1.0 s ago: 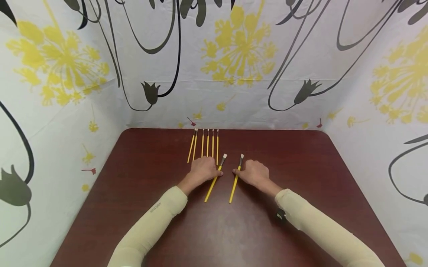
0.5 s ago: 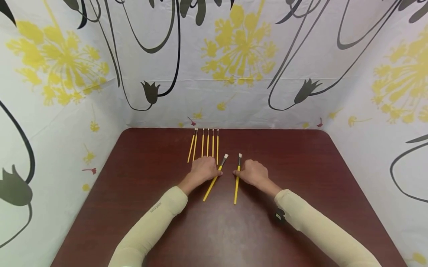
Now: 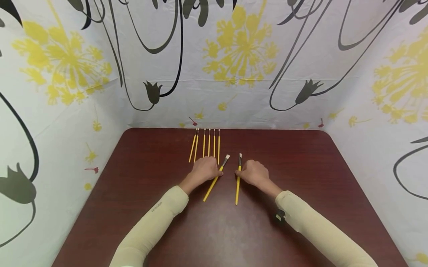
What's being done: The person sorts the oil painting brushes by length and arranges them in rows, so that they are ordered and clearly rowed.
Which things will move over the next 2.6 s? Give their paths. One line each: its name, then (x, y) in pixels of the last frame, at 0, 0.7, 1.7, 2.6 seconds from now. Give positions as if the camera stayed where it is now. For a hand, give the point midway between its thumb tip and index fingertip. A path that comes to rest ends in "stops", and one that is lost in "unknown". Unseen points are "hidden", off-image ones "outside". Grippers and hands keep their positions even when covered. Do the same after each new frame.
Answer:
long yellow paintbrush: (216, 179) (207, 184) (198, 195) (197, 195)
long yellow paintbrush: (239, 179) (219, 185) (208, 195) (209, 195)
left hand: (222, 175) (210, 178) (202, 188) (202, 188)
right hand: (243, 176) (225, 181) (213, 190) (214, 190)

